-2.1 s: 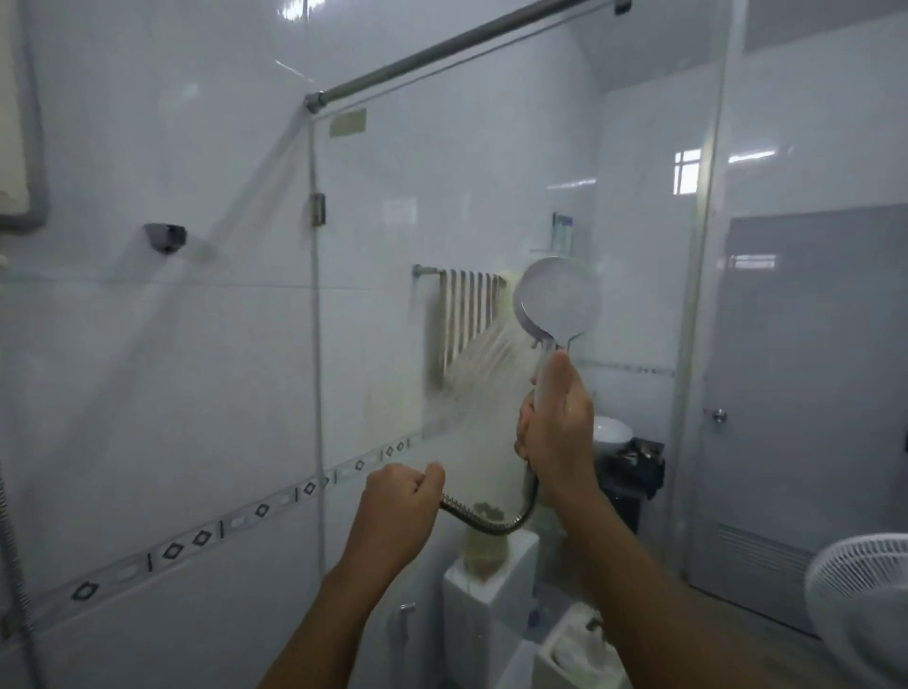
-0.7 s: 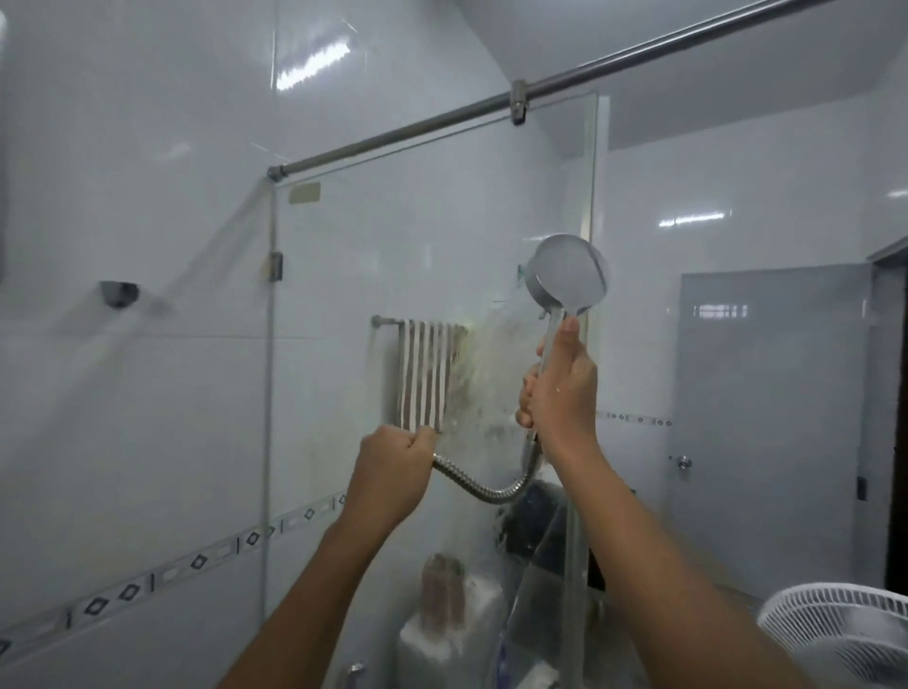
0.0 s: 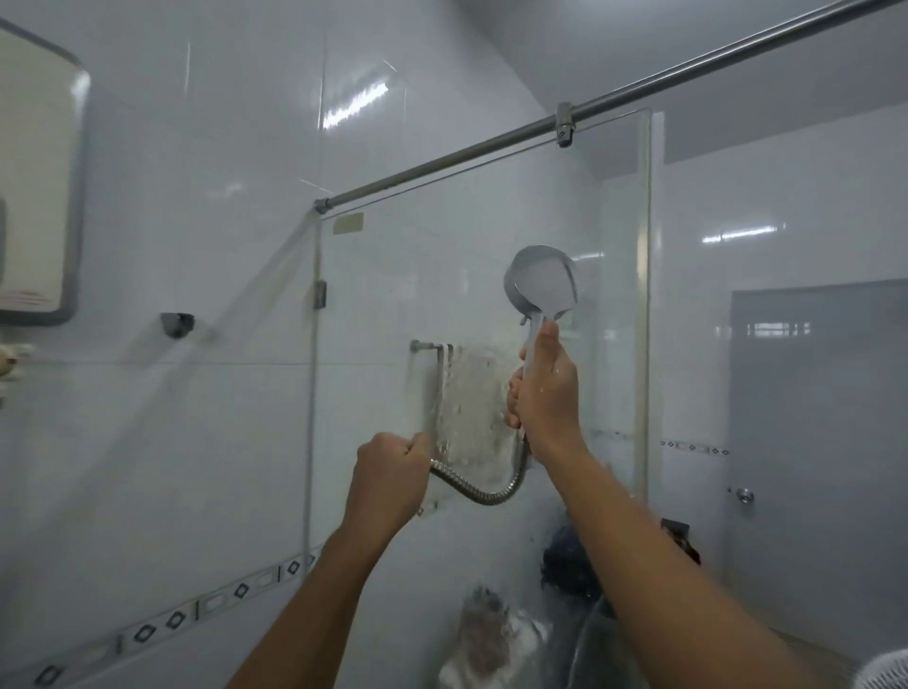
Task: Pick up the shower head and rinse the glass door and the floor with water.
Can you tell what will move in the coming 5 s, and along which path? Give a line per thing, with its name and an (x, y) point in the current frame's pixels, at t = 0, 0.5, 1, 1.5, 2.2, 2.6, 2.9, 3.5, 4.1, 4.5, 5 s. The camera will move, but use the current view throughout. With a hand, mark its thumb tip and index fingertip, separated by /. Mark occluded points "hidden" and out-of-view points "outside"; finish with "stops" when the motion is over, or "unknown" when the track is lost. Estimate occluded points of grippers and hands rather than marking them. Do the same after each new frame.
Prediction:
chrome handheld shower head: (541, 298) (451, 287) (411, 340) (490, 342) (550, 428) (571, 582) (586, 627) (598, 482) (482, 262) (400, 314) (359, 608)
flexible metal shower hose: (444, 473) (359, 444) (334, 494) (386, 512) (475, 638) outside outside outside (412, 443) (346, 480) outside
left hand: (419, 433)/(410, 473) (335, 416)/(330, 449) (312, 464)/(297, 495) (366, 478)/(354, 519) (451, 590)/(438, 642) outside outside (492, 653)/outside (387, 414)/(391, 452) (326, 456)/(327, 486) outside
right hand: (552, 322)/(526, 363) (460, 303)/(437, 339) (419, 355)/(401, 391) (501, 360)/(478, 397) (568, 446)/(544, 494) (588, 610)/(576, 670) (607, 649)/outside (610, 511)/(590, 562) (498, 278)/(478, 322) (413, 328)/(399, 369) (371, 637)/(352, 684)

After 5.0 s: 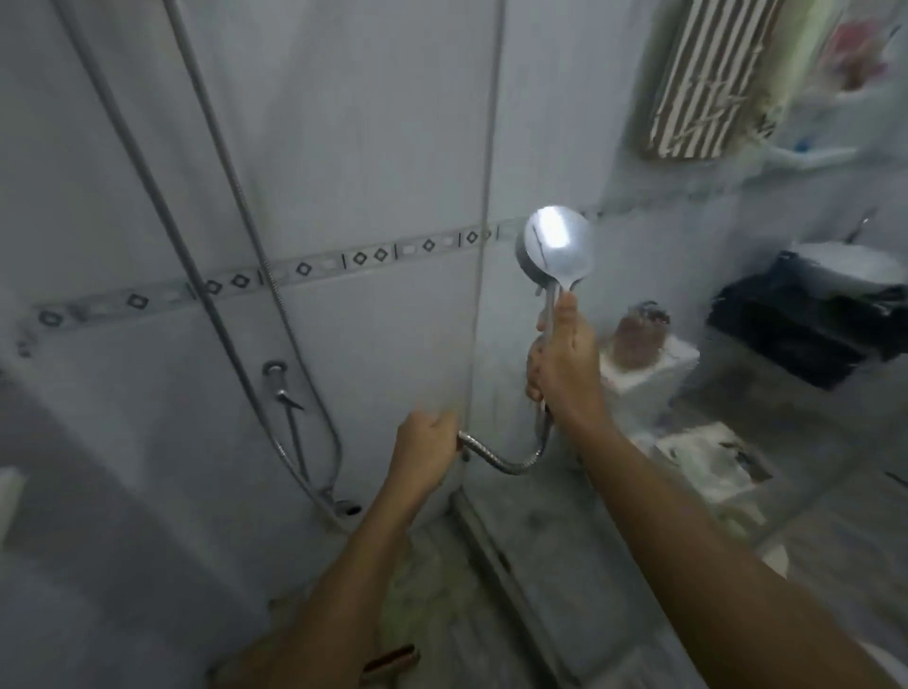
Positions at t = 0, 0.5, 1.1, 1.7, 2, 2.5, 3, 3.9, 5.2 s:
chrome handheld shower head: (556, 263) (489, 518) outside outside outside outside (223, 681) outside (558, 644)
flexible metal shower hose: (468, 442) outside outside outside outside outside outside outside outside
left hand: (454, 413)/(452, 443) outside outside outside outside outside outside outside outside
right hand: (568, 291)/(540, 328) (497, 535)/(475, 582) outside outside outside outside outside outside (560, 680)/outside

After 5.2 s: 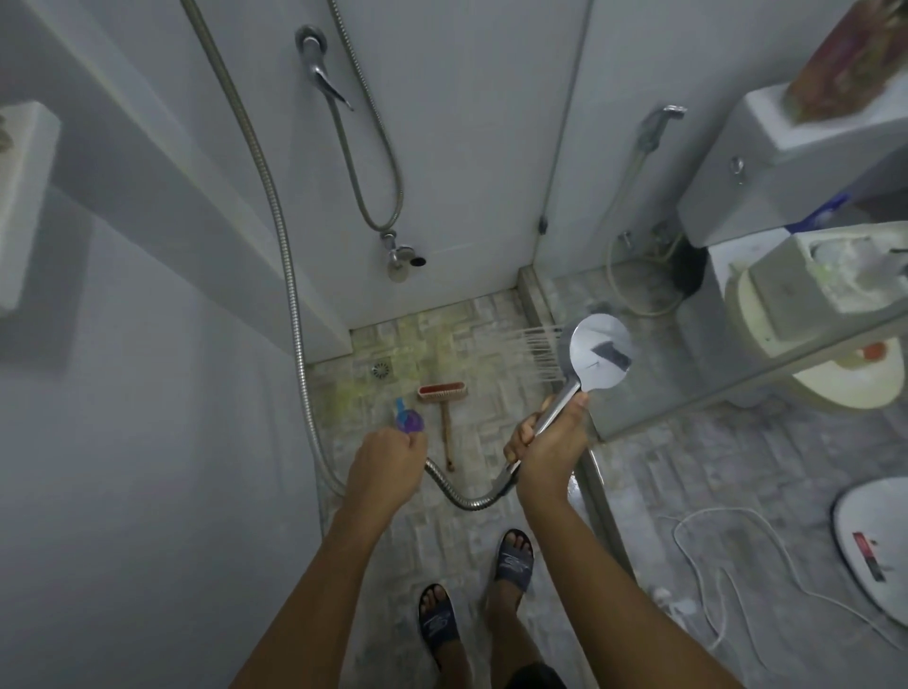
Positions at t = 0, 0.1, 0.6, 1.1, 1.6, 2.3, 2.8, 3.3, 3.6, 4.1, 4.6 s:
chrome handheld shower head: (593, 362) (599, 357) (686, 305) (701, 281) (658, 255) (635, 176) (619, 110) (569, 93) (541, 94) (502, 78) (438, 83)
flexible metal shower hose: (433, 470) (442, 463) (506, 409) (533, 383) (495, 366) (465, 309) (491, 250) (468, 244) (449, 244) (420, 253) (370, 279)
left hand: (412, 433)/(408, 470) (420, 425)/(416, 461) (487, 375)/(482, 405) (512, 351)/(511, 380) (474, 337)/(471, 368) (444, 281)/(437, 311) (469, 230)/(468, 254) (444, 228)/(449, 254) (425, 232)/(431, 249) (396, 240)/(404, 266) (340, 265)/(348, 294)
right hand: (584, 392)/(539, 415) (588, 384)/(544, 409) (673, 333)/(625, 346) (689, 309)/(643, 325) (650, 281)/(605, 302) (620, 203)/(579, 231) (615, 135)/(580, 167) (572, 114)/(546, 146) (546, 112)/(520, 146) (511, 96)/(485, 132) (447, 102)/(424, 144)

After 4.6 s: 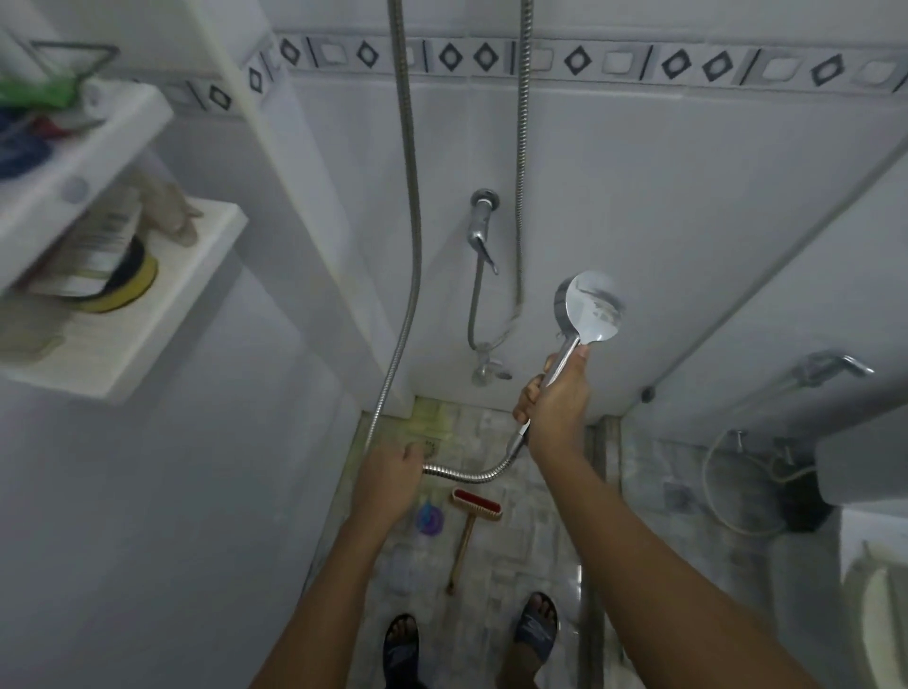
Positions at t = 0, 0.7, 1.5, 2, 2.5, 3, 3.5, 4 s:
chrome handheld shower head: (583, 321) (385, 363) (260, 420) (262, 429) (270, 438) (276, 443) (283, 439) (367, 491)
flexible metal shower hose: (433, 470) (244, 498) (152, 571) (155, 580) (162, 588) (168, 592) (190, 575) (236, 633)
left hand: (411, 443)/(405, 477) (218, 459)/(212, 491) (120, 526)/(114, 567) (128, 534)/(117, 575) (143, 538)/(123, 584) (153, 546)/(127, 590) (174, 531)/(147, 575) (226, 577)/(197, 629)
right hand: (585, 345)/(544, 369) (380, 391)/(343, 413) (262, 446)/(224, 481) (255, 460)/(229, 488) (263, 469)/(245, 493) (269, 477)/(246, 502) (267, 466)/(251, 485) (352, 528)/(338, 527)

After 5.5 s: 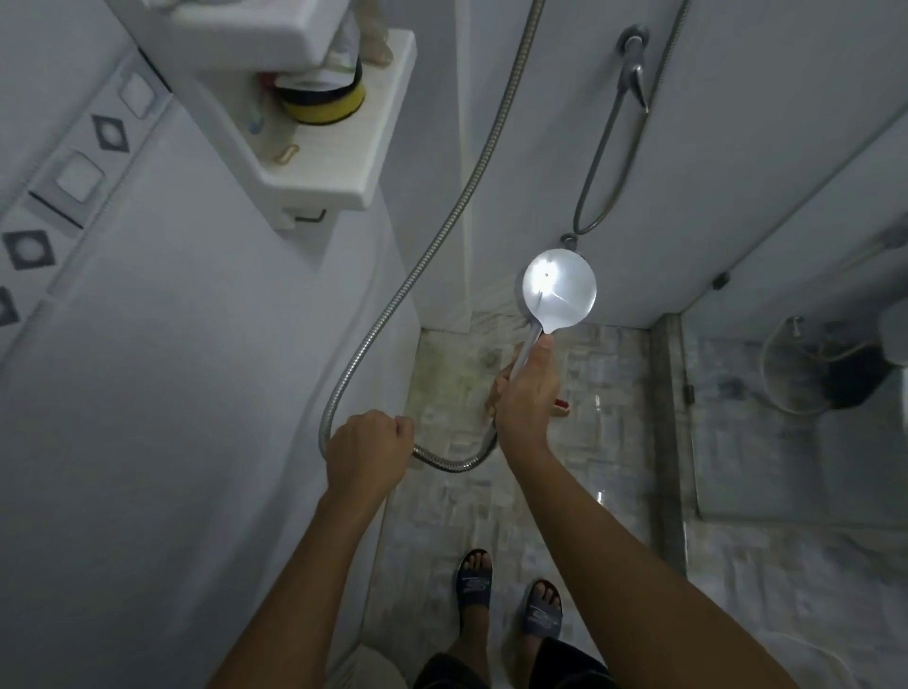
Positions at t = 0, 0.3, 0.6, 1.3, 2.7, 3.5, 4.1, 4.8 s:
chrome handheld shower head: (553, 304) (558, 301) (603, 320) (769, 428) (484, 287) (431, 318) (453, 256) (469, 271)
flexible metal shower hose: (423, 455) (418, 438) (446, 439) (553, 486) (386, 447) (377, 453) (392, 419) (401, 435)
left hand: (393, 414)/(385, 456) (394, 397)/(382, 434) (426, 397)/(413, 433) (547, 437)/(529, 467) (357, 408)/(345, 448) (357, 406)/(342, 435) (367, 381)/(354, 416) (381, 391)/(362, 427)
right hand: (544, 340)/(512, 362) (548, 334)/(513, 355) (591, 352)/(553, 364) (746, 453)/(692, 456) (483, 320)/(457, 348) (440, 333)/(426, 370) (458, 285)/(439, 322) (471, 297)/(456, 335)

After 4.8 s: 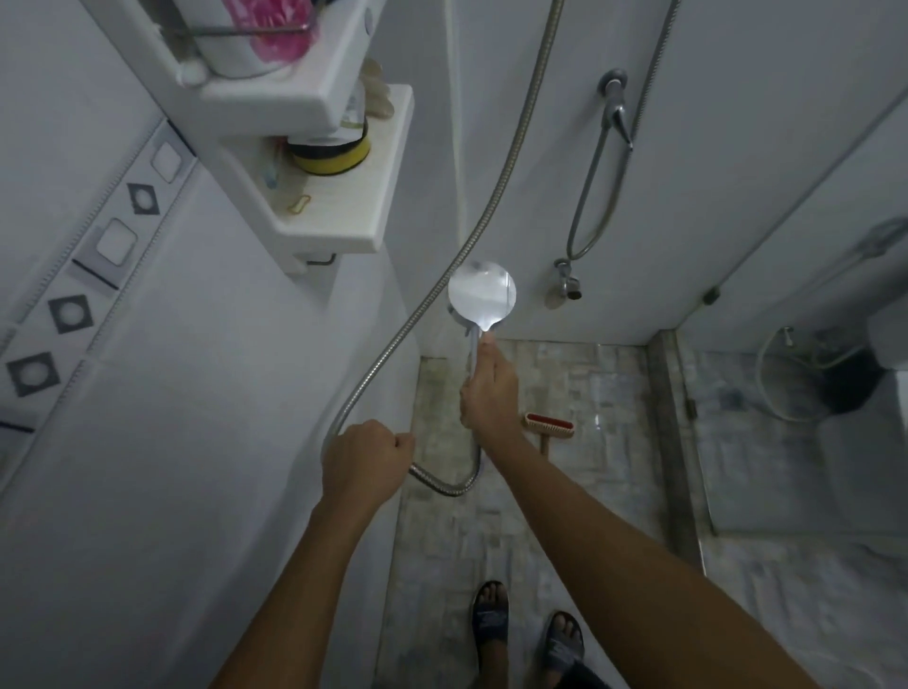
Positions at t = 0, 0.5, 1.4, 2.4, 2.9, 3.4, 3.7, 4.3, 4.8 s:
chrome handheld shower head: (480, 308) (501, 352) (717, 183) (799, 17) outside hidden hidden hidden hidden
flexible metal shower hose: (420, 473) (433, 509) (592, 315) (626, 191) (683, 70) outside outside outside outside
chrome faucet lever: (619, 124) (619, 124) (619, 124) (616, 121) (654, 94) hidden hidden hidden hidden
left hand: (397, 429)/(381, 467) (414, 464)/(400, 496) (598, 241)/(570, 278) (616, 138)/(598, 167) outside/(662, 59) outside unknown
right hand: (483, 333)/(469, 370) (501, 378)/(478, 405) (713, 210)/(678, 248) (799, 31)/(750, 79) outside unknown

